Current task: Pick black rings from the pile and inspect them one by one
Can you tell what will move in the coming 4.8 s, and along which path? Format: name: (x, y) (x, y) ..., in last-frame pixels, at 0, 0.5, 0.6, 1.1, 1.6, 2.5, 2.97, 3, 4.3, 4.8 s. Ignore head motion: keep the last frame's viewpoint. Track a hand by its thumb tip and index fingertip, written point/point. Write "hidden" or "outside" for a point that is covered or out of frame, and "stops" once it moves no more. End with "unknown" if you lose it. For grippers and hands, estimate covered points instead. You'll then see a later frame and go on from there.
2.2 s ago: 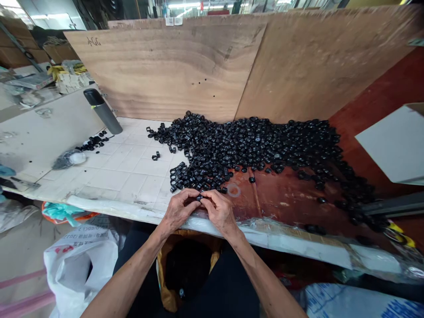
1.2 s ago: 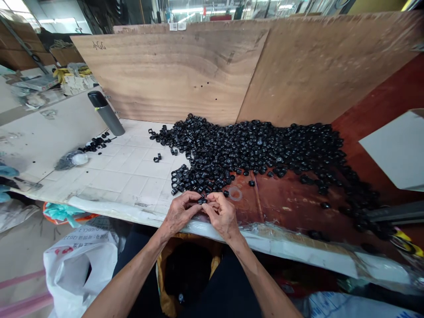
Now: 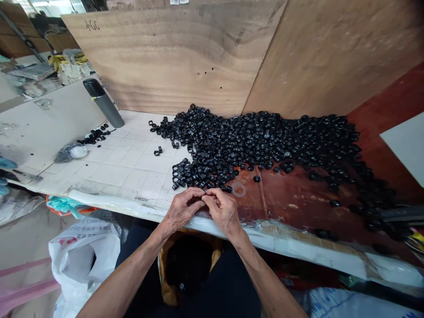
small black ring: hidden hidden hidden hidden hidden (194, 197) (197, 198) (197, 198) (201, 201) (201, 200)
left hand: (204, 202)/(206, 197) (202, 200)/(203, 194) (201, 199)/(201, 194) (202, 205)/(203, 197) (199, 207)/(201, 202) (194, 203)/(198, 195) (198, 203)/(199, 193) (198, 203)/(199, 193) (202, 206)/(203, 200) (202, 203)/(204, 198)
right hand: (206, 196)/(205, 195) (204, 199)/(207, 204) (205, 199)/(209, 210) (206, 203)/(204, 201) (212, 203)/(206, 194) (227, 194)/(226, 186) (211, 196)/(213, 193) (210, 196)/(212, 193) (205, 202)/(204, 200) (207, 201)/(204, 199)

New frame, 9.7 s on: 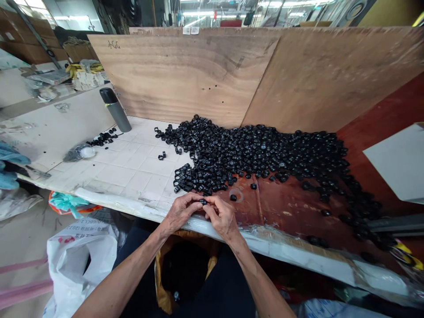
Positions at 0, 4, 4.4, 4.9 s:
small black ring: (233, 197) (233, 197) (233, 197) (211, 194)
right hand: (206, 204)/(204, 202) (231, 275)/(233, 283) (232, 201)/(237, 192) (211, 199)/(210, 193)

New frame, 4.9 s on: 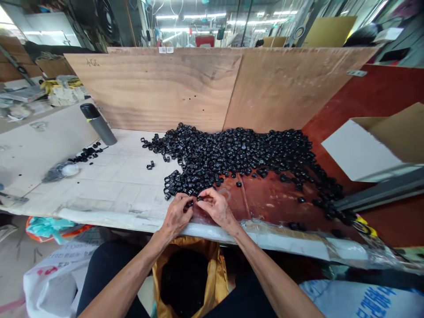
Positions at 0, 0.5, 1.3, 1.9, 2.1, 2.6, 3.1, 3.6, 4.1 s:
left hand: (188, 207)/(195, 198) (192, 207)/(190, 198) (192, 205)/(194, 200) (192, 204)/(193, 199) (191, 203)/(193, 199) (191, 203)/(193, 199) (183, 236)/(184, 231) (173, 197)/(174, 199) (177, 208)/(177, 199)
right hand: (201, 202)/(200, 196) (196, 202)/(194, 200) (197, 203)/(196, 203) (196, 202)/(196, 204) (195, 201)/(198, 208) (196, 203)/(196, 204) (195, 217)/(197, 218) (200, 195)/(200, 198) (197, 195)/(196, 194)

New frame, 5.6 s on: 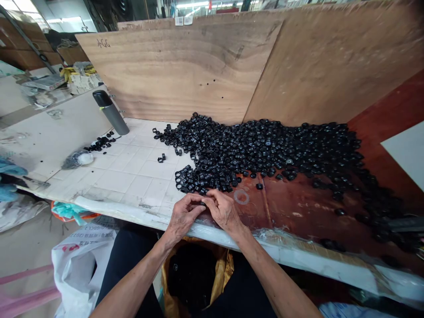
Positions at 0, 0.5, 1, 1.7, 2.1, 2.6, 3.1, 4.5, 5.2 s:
small black ring: (201, 201) (201, 200) (202, 206) (210, 197) hidden hidden hidden hidden hidden
left hand: (204, 206)/(203, 202) (202, 205)/(199, 199) (200, 215)/(203, 210) (201, 197)/(206, 194) (200, 206)/(199, 199) (202, 203)/(204, 199) (203, 203)/(201, 195) (203, 205)/(203, 199) (201, 205)/(202, 199)
right hand: (205, 199)/(204, 199) (206, 202)/(210, 213) (205, 206)/(205, 208) (213, 201)/(209, 197) (215, 195)/(216, 194) (209, 198)/(210, 194) (206, 200)/(204, 196) (208, 198)/(205, 205) (207, 199)/(208, 208)

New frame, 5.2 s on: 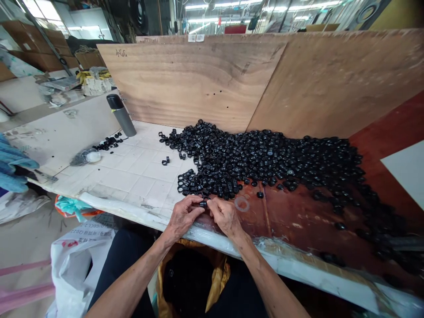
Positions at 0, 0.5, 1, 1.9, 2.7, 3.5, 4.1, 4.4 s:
small black ring: (203, 204) (203, 205) (190, 234) hidden hidden hidden hidden hidden
left hand: (202, 209)/(203, 202) (204, 210)/(204, 204) (190, 241)/(194, 233) (183, 288)/(188, 291) (204, 206)/(206, 206) (204, 209)/(207, 204) (205, 206)/(208, 202) (206, 207)/(209, 202)
right hand: (209, 203)/(209, 211) (207, 206)/(206, 206) (196, 234)/(193, 237) (193, 280)/(195, 286) (221, 201)/(219, 195) (211, 206)/(211, 202) (211, 206)/(210, 202) (212, 206)/(214, 198)

